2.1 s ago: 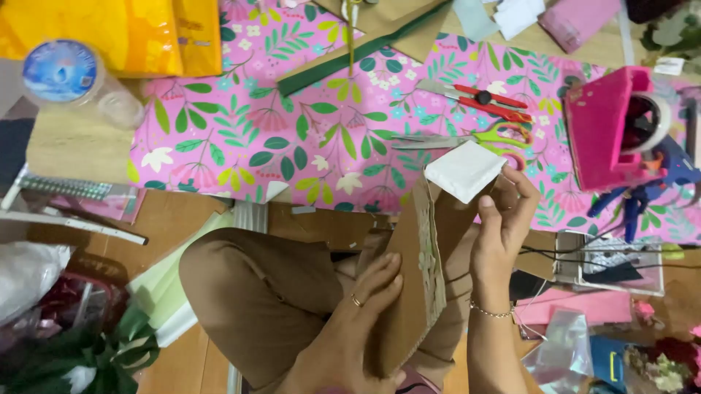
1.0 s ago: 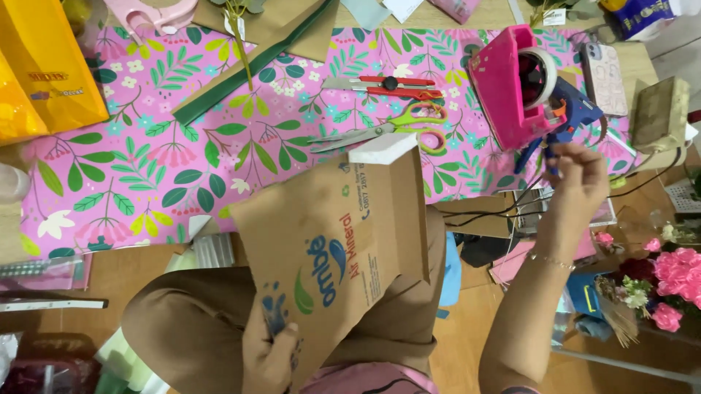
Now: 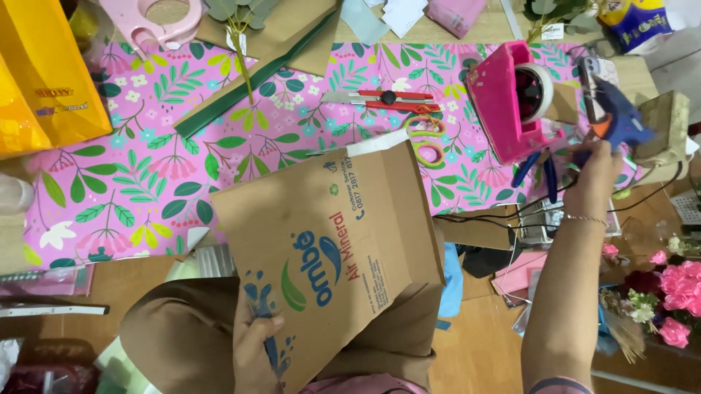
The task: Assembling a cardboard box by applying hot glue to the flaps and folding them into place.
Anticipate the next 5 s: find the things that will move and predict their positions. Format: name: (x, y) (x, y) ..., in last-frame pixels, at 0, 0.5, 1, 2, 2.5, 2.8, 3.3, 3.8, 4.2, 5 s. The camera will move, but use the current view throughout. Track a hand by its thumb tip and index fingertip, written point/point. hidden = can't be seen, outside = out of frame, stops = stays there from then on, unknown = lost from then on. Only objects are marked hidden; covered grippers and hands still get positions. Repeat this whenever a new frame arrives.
brown cardboard box with white foam end: (326, 254) (354, 253) (358, 249) (356, 250) (359, 245) (359, 245) (355, 245) (351, 247) (355, 246) (348, 239)
blue hot glue gun: (617, 118) (564, 181) (469, 216) (459, 208) (461, 207) (476, 202) (478, 207) (463, 194) (464, 187) (408, 177)
left hand: (275, 327)/(270, 276) (310, 339)/(301, 276) (321, 343)/(309, 283) (316, 334)/(306, 272) (317, 331)/(308, 273) (316, 331)/(307, 272) (311, 321)/(300, 259) (307, 316)/(292, 259) (307, 314)/(291, 259) (303, 286)/(254, 238)
right hand: (596, 146)/(599, 142) (560, 226)/(552, 202) (457, 252)/(459, 237) (456, 246)/(457, 230) (464, 247)/(466, 225) (473, 244)/(479, 223) (472, 248)/(476, 225) (460, 240)/(453, 221) (462, 232)/(460, 216) (444, 216)/(435, 197)

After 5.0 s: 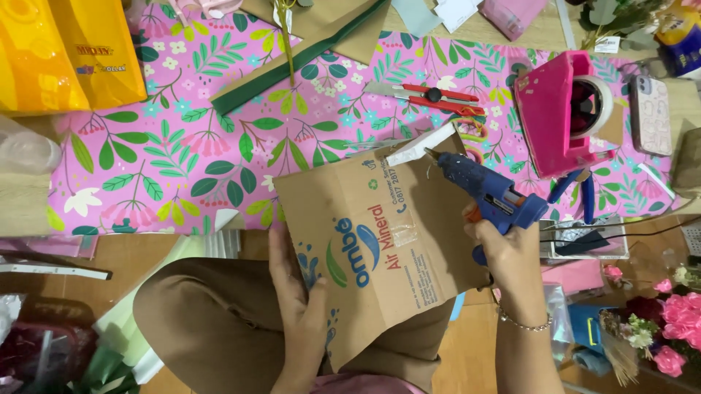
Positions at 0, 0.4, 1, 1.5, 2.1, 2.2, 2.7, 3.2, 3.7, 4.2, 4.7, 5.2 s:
blue hot glue gun: (490, 195) (475, 186) (474, 188) (549, 138) (516, 139) (514, 140) (501, 143) (483, 149) (471, 147) (485, 142) (447, 173) (454, 168)
left hand: (326, 284)/(281, 228) (380, 208)/(352, 144) (395, 163)/(385, 147) (383, 155)/(376, 139) (383, 157)/(379, 141) (383, 159)/(379, 141) (386, 159)/(381, 142) (386, 159)/(379, 143) stops
right hand: (480, 229)/(472, 208) (457, 222)/(453, 209) (450, 221)/(449, 207) (525, 171)/(525, 160) (494, 173)/(495, 152) (491, 173)/(492, 155) (470, 170)/(476, 157) (449, 168)/(454, 156) (448, 178)/(449, 166) (459, 173)/(460, 158) (428, 201)/(429, 198) (437, 199)/(439, 201)

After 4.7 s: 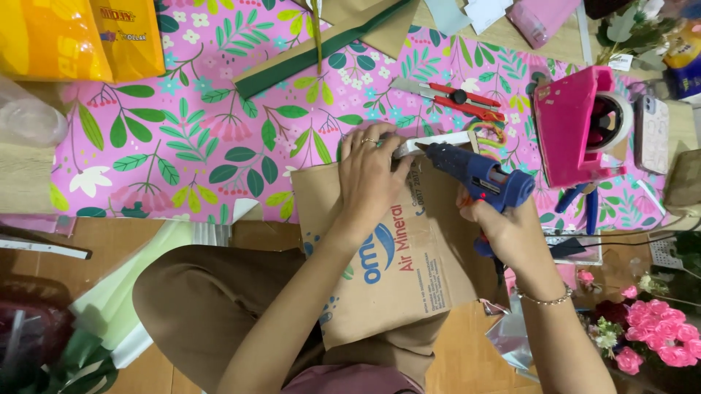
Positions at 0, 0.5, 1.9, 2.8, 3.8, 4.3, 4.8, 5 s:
blue hot glue gun: (484, 178) (491, 174) (558, 167) (555, 179) (580, 177) (578, 178) (583, 171) (583, 173)
right hand: (462, 205)/(463, 202) (470, 204)/(470, 206) (530, 194)/(516, 185) (521, 204)/(514, 206) (529, 202)/(517, 180) (547, 210)/(537, 212) (543, 199)/(539, 204) (539, 202)/(539, 203)

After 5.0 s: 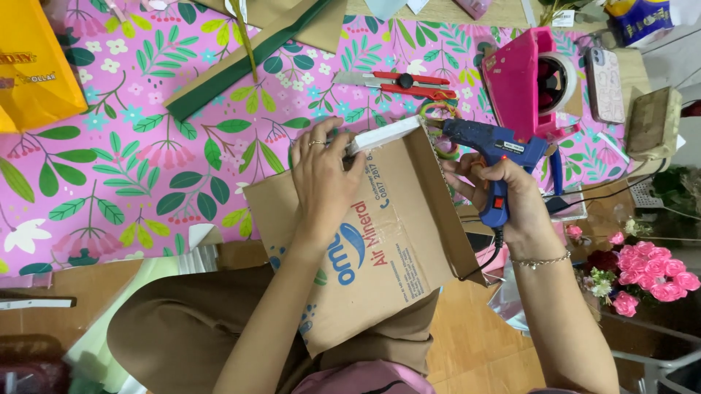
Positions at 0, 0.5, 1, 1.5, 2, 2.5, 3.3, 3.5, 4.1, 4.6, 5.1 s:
brown cardboard box with white foam end: (361, 233) (359, 231) (355, 235) (360, 236) (360, 236) (358, 240) (362, 240) (360, 242) (374, 246) (374, 245) (372, 255)
blue hot glue gun: (498, 148) (590, 172) (618, 141) (575, 144) stops
left hand: (363, 153)/(354, 139) (354, 152)/(344, 139) (353, 153)/(344, 136) (352, 153)/(341, 142) (356, 156)/(345, 142) (357, 159)/(345, 143) (257, 225)/(233, 240) (247, 270)/(249, 278) (305, 263)/(316, 234) (324, 268)/(317, 228) (330, 272)/(321, 223)
right hand: (490, 175)/(491, 176) (561, 211)/(535, 193) (594, 154)/(592, 144) (591, 150)/(612, 136) (436, 140)/(422, 130) (418, 141)/(418, 135) (422, 140)/(419, 139) (417, 139)/(416, 136) (421, 139)/(421, 136) (418, 152)/(422, 146) (405, 165)/(414, 160)

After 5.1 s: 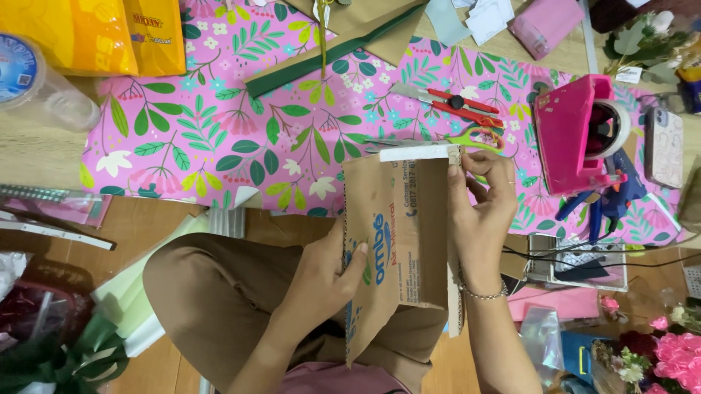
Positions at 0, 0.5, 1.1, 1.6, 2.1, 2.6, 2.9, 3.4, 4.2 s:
brown cardboard box with white foam end: (403, 246) (400, 255) (397, 254) (403, 255) (401, 256) (415, 254) (425, 243) (418, 247) (375, 149)
left hand: (362, 252)/(363, 208) (378, 258)/(368, 198) (407, 251)/(394, 193) (410, 249)/(402, 196) (413, 253)/(402, 197) (390, 242)/(389, 180) (387, 203)/(378, 140) (389, 213)/(397, 165) (302, 178)/(278, 136)
right hand: (449, 171)/(459, 169) (421, 191)/(437, 181) (415, 198)/(428, 182) (406, 200)/(430, 182) (409, 204)/(430, 187) (433, 204)/(448, 182) (426, 185)/(428, 165) (405, 204)/(404, 180) (493, 176)/(495, 159)

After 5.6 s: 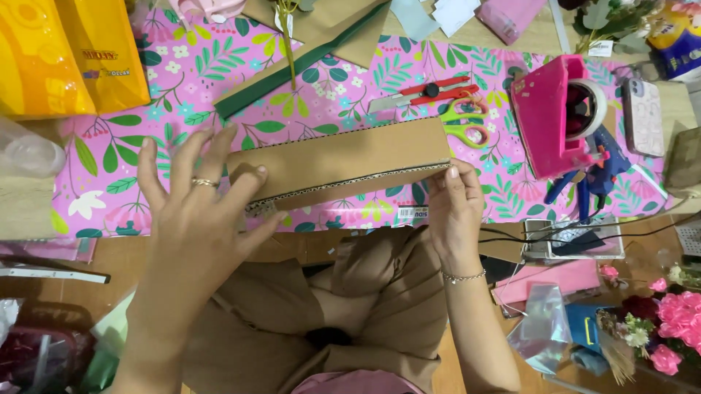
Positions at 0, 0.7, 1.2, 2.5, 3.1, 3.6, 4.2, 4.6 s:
blue hot glue gun: (605, 162) (605, 162) (605, 162) (682, 222) (420, 219) (399, 214) (421, 206) (455, 199)
left hand: (278, 214)/(253, 184) (282, 199)/(291, 158) (289, 199)/(294, 154) (293, 204)/(297, 162) (297, 211)/(293, 161) stops
right hand: (453, 172)/(448, 164) (445, 178)/(449, 180) (442, 179)/(448, 180) (684, 201)/outside (428, 252)/(409, 229) (428, 250)/(410, 212) (447, 240)/(446, 238) (473, 238)/(439, 198)

